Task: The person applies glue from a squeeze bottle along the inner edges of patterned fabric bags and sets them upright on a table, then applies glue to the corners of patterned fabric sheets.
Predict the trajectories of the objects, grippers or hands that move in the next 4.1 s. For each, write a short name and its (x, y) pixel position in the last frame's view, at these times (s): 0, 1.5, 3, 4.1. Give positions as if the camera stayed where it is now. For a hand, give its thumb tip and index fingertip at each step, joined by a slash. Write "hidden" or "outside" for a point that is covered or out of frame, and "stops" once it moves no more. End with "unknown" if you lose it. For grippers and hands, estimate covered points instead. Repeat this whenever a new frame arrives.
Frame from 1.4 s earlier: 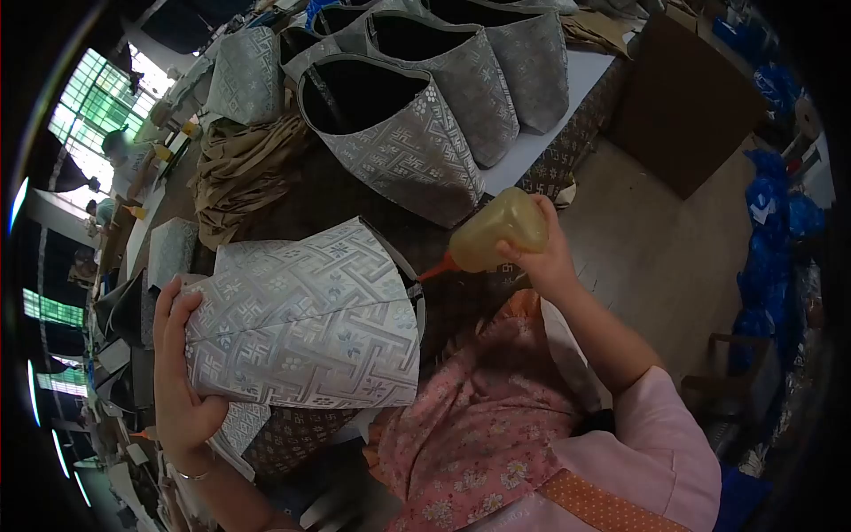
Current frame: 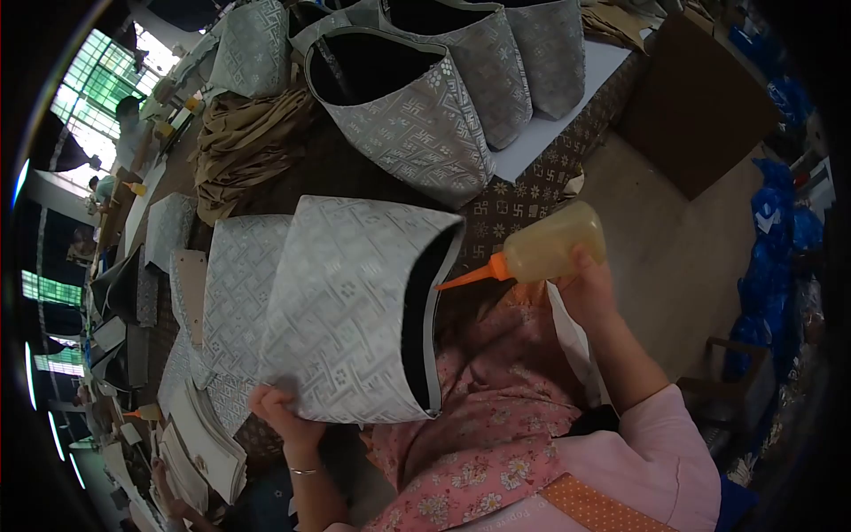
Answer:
glue squeeze bottle with orange nozzle: (545, 247) (502, 317) (578, 262) (554, 276)
silver patterned fabric bag: (356, 310) (364, 313) (329, 145) (320, 172)
silver patterned fabric bag: (243, 286) (243, 286) (243, 286) (196, 323)
left hand: (318, 390)/(285, 397) (319, 387)/(300, 400) (407, 236)/(375, 217) (132, 393)/(110, 369)
right hand: (585, 244)/(562, 223) (523, 298)/(511, 283) (619, 247)/(581, 240) (599, 261)/(549, 253)

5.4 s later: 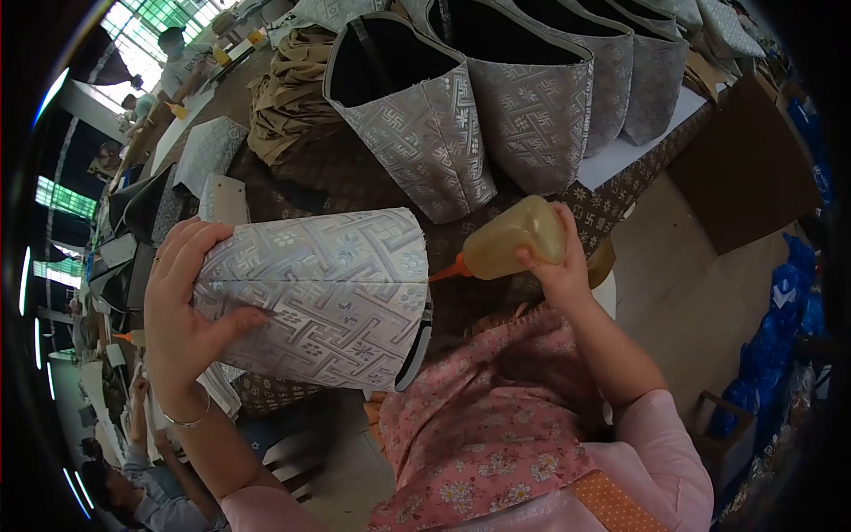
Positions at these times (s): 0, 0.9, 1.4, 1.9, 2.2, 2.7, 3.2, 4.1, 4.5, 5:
glue squeeze bottle with orange nozzle: (508, 242) (545, 282) (556, 244) (515, 269) (499, 302) (501, 333) (501, 333) (523, 343) (520, 321) (526, 276)
silver patterned fabric bag: (316, 298) (316, 338) (352, 324) (352, 325) (355, 325) (357, 325) (364, 323) (376, 318) (309, 287) (307, 359)
left hand: (267, 324)/(220, 232) (246, 390)/(214, 401) (325, 403)/(308, 414) (333, 402)/(309, 415) stops
right hand: (514, 252)/(537, 211) (580, 284)/(557, 259) (582, 249)/(589, 228) (535, 262)/(534, 247) (519, 290)/(515, 273) (521, 327)/(515, 305) (519, 349)/(520, 297) (528, 368)/(532, 312) (528, 350)/(538, 289) (534, 304)/(562, 235)

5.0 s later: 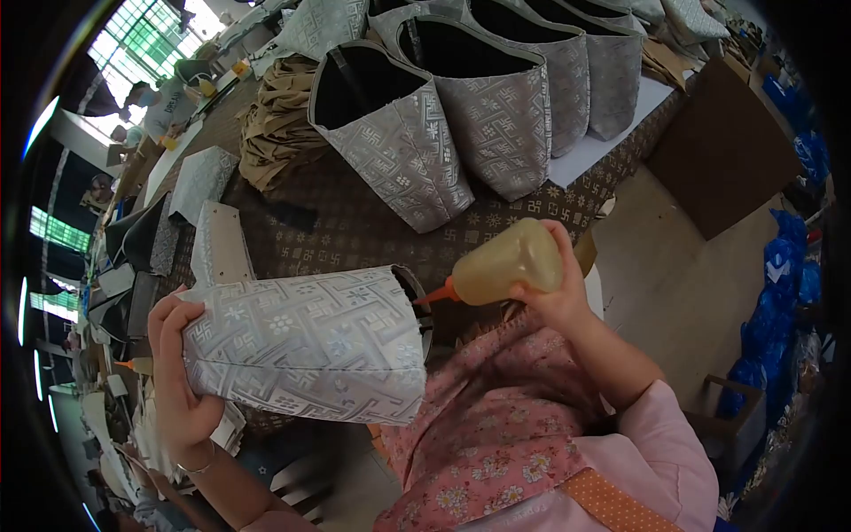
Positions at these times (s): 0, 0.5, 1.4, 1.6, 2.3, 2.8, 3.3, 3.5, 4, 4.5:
glue squeeze bottle with orange nozzle: (501, 265) (500, 258) (519, 279) (519, 264) (498, 263) (478, 317) (489, 290) (492, 287) (552, 242) (590, 244)
silver patterned fabric bag: (306, 346) (306, 339) (332, 337) (350, 329) (345, 329) (349, 331) (346, 332) (344, 332) (328, 329) (318, 170)
left hand: (215, 393)/(197, 314) (224, 384)/(199, 309) (286, 403)/(252, 415) (323, 406)/(297, 417) (320, 404)/(298, 417) (308, 408)/(296, 419) (314, 405)/(298, 418) (318, 405)/(299, 418) (302, 398)/(286, 411) (356, 266)/(334, 256)
right hand: (510, 288)/(531, 225) (499, 270)/(517, 233) (541, 289)/(535, 256) (526, 276)/(542, 243) (515, 256)/(518, 242) (491, 307)/(488, 288) (497, 301)/(508, 269) (494, 306)/(526, 258) (586, 233)/(540, 231) (618, 237)/(582, 231)

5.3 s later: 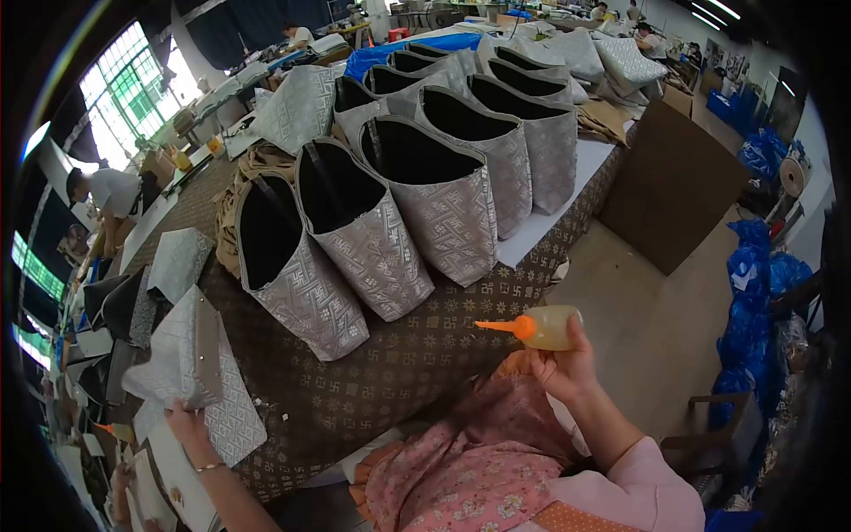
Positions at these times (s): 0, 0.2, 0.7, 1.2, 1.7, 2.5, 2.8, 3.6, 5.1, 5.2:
glue squeeze bottle with orange nozzle: (548, 329) (544, 330) (466, 381) (479, 376) (470, 378) (421, 352) (419, 343) (446, 381) (446, 368) (435, 381)
silver patterned fabric bag: (179, 356) (147, 364) (270, 445) (270, 419) (299, 408) (280, 408) (282, 406) (285, 412) (313, 438) (313, 439)
left hand: (171, 398)/(174, 395) (117, 416)/(110, 413) (172, 436)/(153, 405) (245, 380)/(225, 338) (279, 383)/(250, 326) (250, 443)/(201, 372) (252, 440)/(204, 373) (259, 448)/(210, 381) (316, 500)/(290, 512) (315, 500)/(290, 512)
right hand: (577, 315)/(543, 316) (576, 317)/(539, 317) (494, 373)/(466, 351) (508, 371)/(477, 343) (495, 377)/(475, 340) (418, 378)/(432, 323) (419, 360)/(432, 310) (455, 381)/(460, 359) (460, 362)/(460, 348) (446, 371)/(447, 358)

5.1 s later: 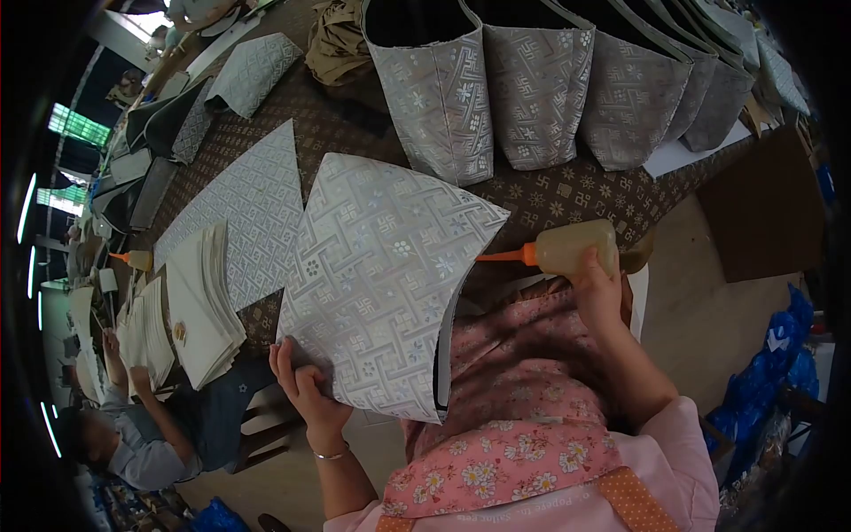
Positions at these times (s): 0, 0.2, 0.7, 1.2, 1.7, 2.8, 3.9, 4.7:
glue squeeze bottle with orange nozzle: (572, 249) (553, 258) (528, 317) (535, 311) (540, 301) (547, 201) (557, 253) (538, 222)
silver patterned fabric bag: (382, 283) (382, 285) (385, 285) (365, 274) (384, 271) (316, 242) (300, 287) (345, 289)
left hand: (355, 367)/(318, 378) (355, 367)/(318, 378) (355, 367)/(320, 379) (327, 377)/(305, 337) (362, 189)/(369, 154) (191, 313)/(169, 241) (232, 366)/(148, 306) (319, 364)/(278, 367)
right hand: (594, 247)/(592, 233) (575, 252)/(572, 238) (544, 309)/(537, 293) (558, 312)/(548, 283) (558, 309)/(556, 273) (551, 219)/(580, 177) (587, 253)/(573, 231) (550, 228)/(573, 209)

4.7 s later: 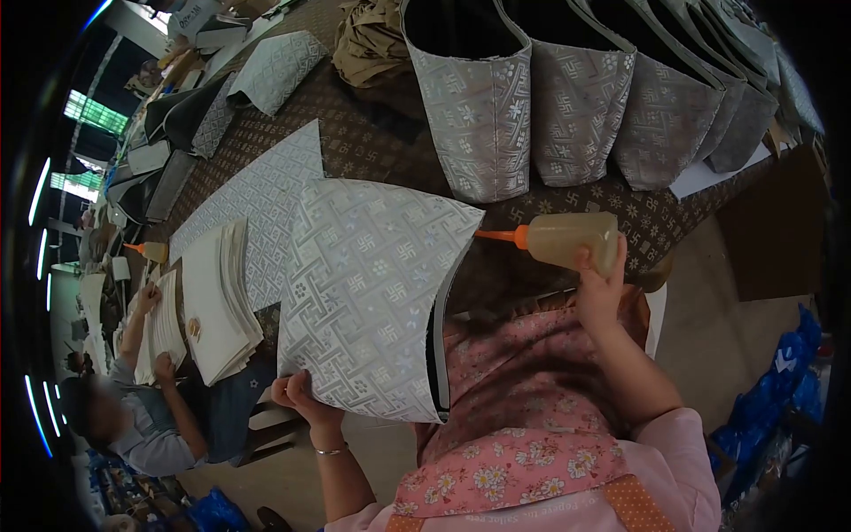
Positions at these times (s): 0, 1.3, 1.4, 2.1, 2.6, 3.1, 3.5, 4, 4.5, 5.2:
glue squeeze bottle with orange nozzle: (568, 241) (529, 302) (535, 285) (638, 210) (614, 220) (614, 218) (614, 213) (615, 202) hidden hidden
silver patterned fabric bag: (372, 299) (373, 297) (372, 296) (349, 258) (395, 83) (368, 108) stops
left hand: (339, 370)/(298, 373) (342, 369)/(301, 372) (342, 368)/(300, 372) (333, 352)/(279, 344) (420, 190)/(371, 166) (398, 284)/(363, 256) (387, 351)/(368, 335) (389, 368)/(374, 354) (391, 436)/(378, 431) (343, 414)/(335, 404)
right hand: (579, 249)/(602, 229) (541, 315)/(553, 272) (540, 305)/(566, 257) (669, 211)/(632, 191) (651, 221)/(607, 202) (651, 221)/(606, 199) (651, 214)/(604, 193) (649, 194)/(598, 191) (548, 133)/(510, 144) (531, 111)/(498, 118)

